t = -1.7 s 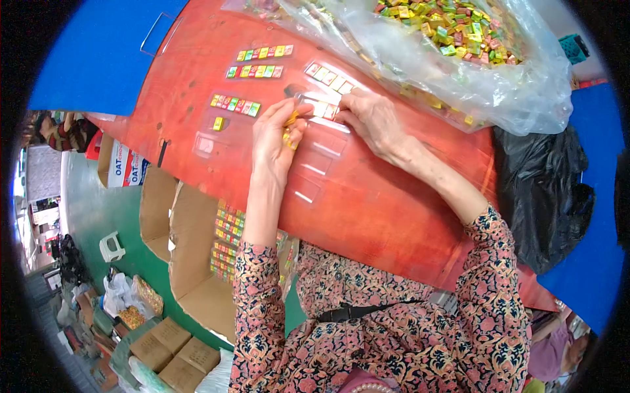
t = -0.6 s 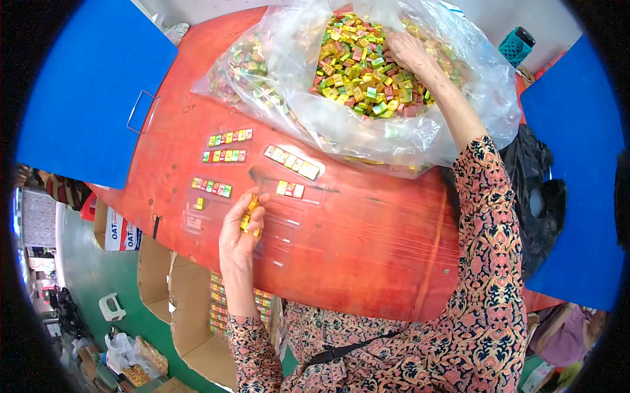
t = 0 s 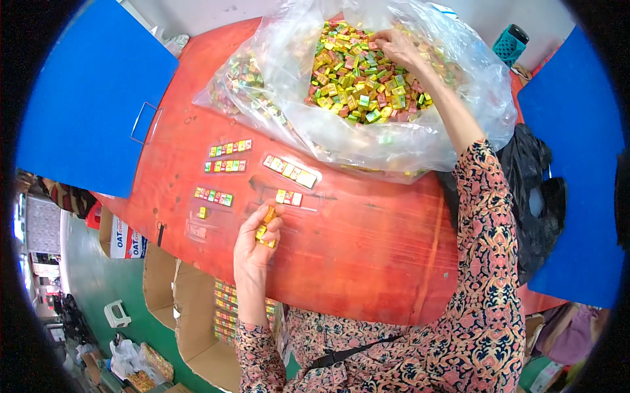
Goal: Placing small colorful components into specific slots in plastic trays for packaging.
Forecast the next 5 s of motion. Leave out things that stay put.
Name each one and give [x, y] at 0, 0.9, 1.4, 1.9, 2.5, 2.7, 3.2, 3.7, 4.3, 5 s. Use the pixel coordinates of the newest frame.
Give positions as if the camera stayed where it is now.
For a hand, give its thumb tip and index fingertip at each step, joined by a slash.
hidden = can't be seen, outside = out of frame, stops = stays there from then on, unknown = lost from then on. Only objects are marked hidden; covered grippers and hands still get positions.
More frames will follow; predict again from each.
handful of wrapped candies: [266, 227] [269, 195] [256, 194] [253, 226] [254, 258] [252, 259] hidden hidden [256, 217] [243, 235]
pink wrapped candy: hidden hidden hidden hidden hidden [275, 216] [270, 204] [277, 200] stops
red wrapped candy: hidden hidden hidden hidden hidden hidden hidden hidden [313, 204] [299, 209]
left hand: [261, 208]/[269, 201] [265, 176]/[275, 172] [252, 181]/[258, 177] [248, 213]/[255, 207] [251, 235]/[261, 235] [250, 234]/[256, 234] [254, 211]/[254, 211] [264, 207]/[261, 204] [254, 204]/[258, 207] [232, 215]/[250, 214]
right hand: [375, 40]/[371, 38] [347, 12]/[350, 21] [336, 30]/[333, 20] [333, 55]/[329, 53] [278, 224]/[271, 219] [267, 233]/[257, 227] [280, 217]/[282, 211] [296, 222]/[297, 216] [295, 212]/[296, 215] [275, 210]/[277, 211]

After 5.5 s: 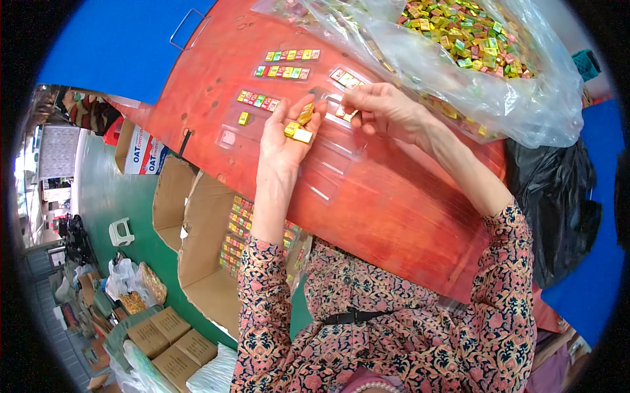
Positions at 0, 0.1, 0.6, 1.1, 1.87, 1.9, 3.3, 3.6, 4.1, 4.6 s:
handful of wrapped candies: [299, 124] [303, 123] [298, 120] [301, 123] [313, 124] [318, 122] hidden hidden hidden hidden
yellow wrapped candy: [303, 136] [307, 134] [331, 90] [334, 108] [337, 108] [337, 108] [337, 108] [337, 108] [337, 108] hidden
green wrapped candy: hidden hidden hidden hidden hidden hidden hidden hidden [362, 79] [328, 109]
left hand: [287, 99]/[315, 97] [284, 101]/[310, 97] [281, 104]/[296, 97] [295, 107]/[306, 104] [313, 98]/[322, 94] [317, 98]/[326, 94] [333, 112]/[327, 109] [338, 111]/[332, 109] [335, 112]/[331, 110] [319, 116]/[317, 112]
right hand: [348, 95]/[343, 105] [332, 116]/[332, 122] [337, 91]/[335, 83] [339, 105]/[331, 102] [385, 91]/[378, 103] [392, 91]/[384, 102] [464, 28]/[467, 23] [473, 23]/[475, 19] [374, 80]/[370, 66] [339, 106]/[331, 100]

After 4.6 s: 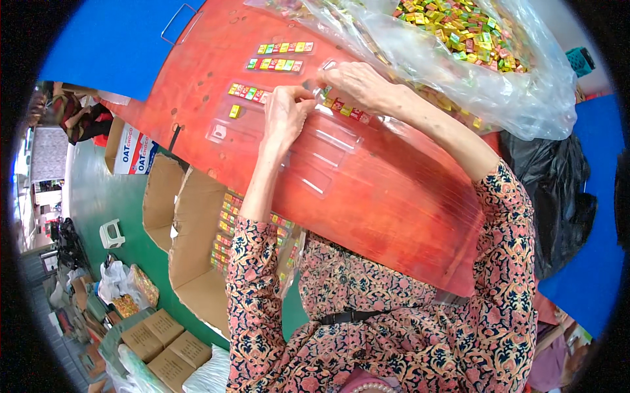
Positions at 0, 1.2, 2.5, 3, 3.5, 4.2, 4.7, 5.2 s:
handful of wrapped candies: hidden hidden hidden hidden hidden [324, 110] [324, 116] [348, 114]
green wrapped candy: [324, 94] [346, 91] [331, 93] [330, 96] [334, 94] hidden hidden hidden
left hand: [314, 102]/[312, 98] [330, 95]/[322, 97] [319, 95]/[315, 92] [318, 96]/[315, 92] [330, 97]/[325, 95] [317, 80]/[341, 91] [314, 87]/[342, 95] [330, 80]/[365, 92]
right hand: [336, 91]/[327, 85] [350, 88]/[344, 83] [335, 93]/[335, 82] [336, 93]/[338, 88] [345, 88]/[346, 84] [397, 117]/[387, 106] [404, 116]/[396, 111] [411, 106]/[409, 119]

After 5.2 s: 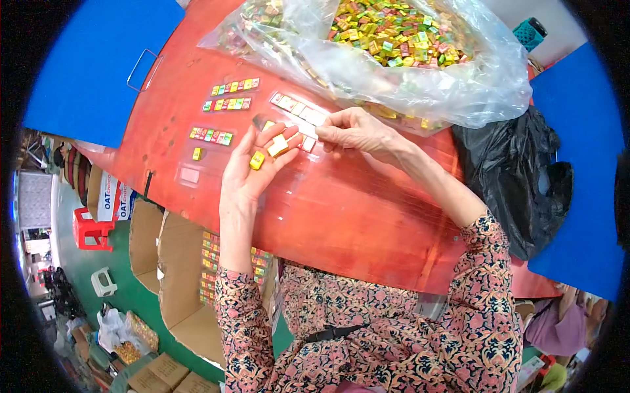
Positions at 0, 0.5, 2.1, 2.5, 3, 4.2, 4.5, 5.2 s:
handful of wrapped candies: [269, 151] [255, 162] hidden [263, 158] [239, 172] hidden hidden [251, 136]
yellow wrapped candy: hidden hidden hidden hidden [247, 163] [262, 158] [264, 150] hidden
left hand: [247, 124]/[282, 127] [240, 136]/[261, 138] [291, 150]/[285, 147] [266, 140]/[274, 146] [238, 165]/[244, 155] [254, 160]/[252, 157] [263, 153]/[257, 148] [243, 106]/[260, 111]
right hand: [315, 132]/[320, 143] [371, 47]/[369, 37] [312, 153]/[312, 148] [305, 150]/[305, 152] [272, 172]/[274, 171] [277, 165]/[277, 159] [281, 161]/[281, 155] [416, 11]/[414, 8]

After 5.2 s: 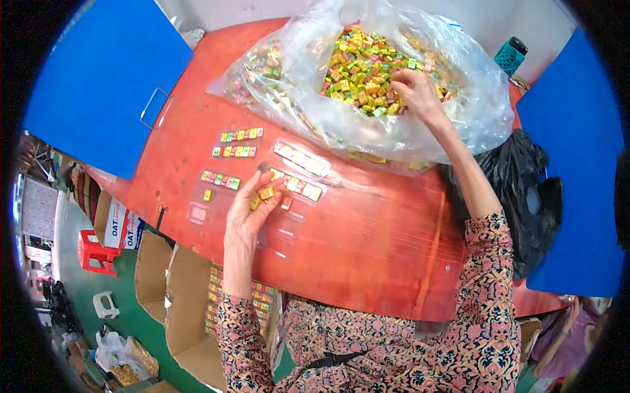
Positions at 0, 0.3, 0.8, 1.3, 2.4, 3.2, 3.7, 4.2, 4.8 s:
handful of wrapped candies: [262, 196] [284, 139] hidden hidden hidden hidden [322, 58] [300, 125] [270, 234]
left hand: [255, 173]/[269, 176] [284, 113]/[295, 117] [328, 52]/[319, 45] [323, 47]/[317, 42] [324, 39]/[322, 40] [331, 47]/[329, 48] [315, 40]/[325, 43] [282, 100]/[302, 100] [250, 214]/[269, 202]
right hand: [393, 80]/[393, 76] [383, 57]/[384, 55] [321, 29]/[310, 29] [340, 31]/[327, 31] [340, 53]/[339, 43] [346, 41]/[348, 42] [326, 47]/[327, 44] [302, 93]/[299, 97] [279, 230]/[275, 217]

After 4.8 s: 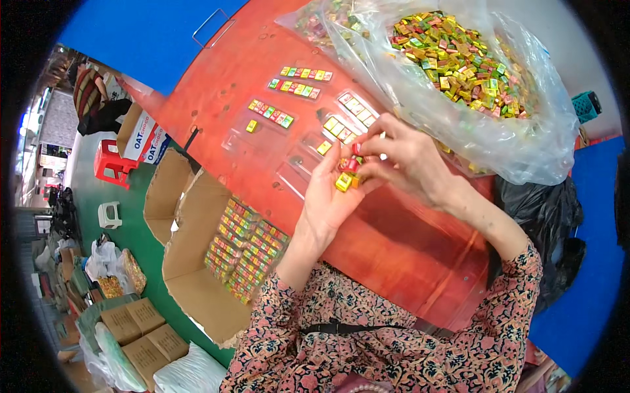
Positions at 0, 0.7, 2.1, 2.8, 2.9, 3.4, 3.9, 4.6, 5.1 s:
handful of wrapped candies: [348, 174] [331, 227] [294, 210] hidden hidden hidden hidden hidden hidden
red wrapped candy: [356, 149] [349, 165] [328, 159] [328, 159] [328, 159] [328, 159] [328, 159] [328, 159] hidden
red wrapped candy: hidden [338, 223] [306, 194] hidden hidden hidden hidden hidden hidden
left hand: [329, 143]/[360, 137] [323, 208]/[343, 204] [291, 190]/[294, 186] [283, 171]/[287, 166] [285, 168]/[288, 165] [305, 153]/[301, 148] [308, 149]/[305, 144] stops
right hand: [367, 173]/[368, 156] [349, 168]/[352, 158] [314, 190]/[311, 188] [322, 149]/[327, 145] [321, 149]/[325, 144] [318, 145]/[320, 141] [319, 146]/[322, 142] [324, 151]/[323, 145] [326, 159]/[326, 153]

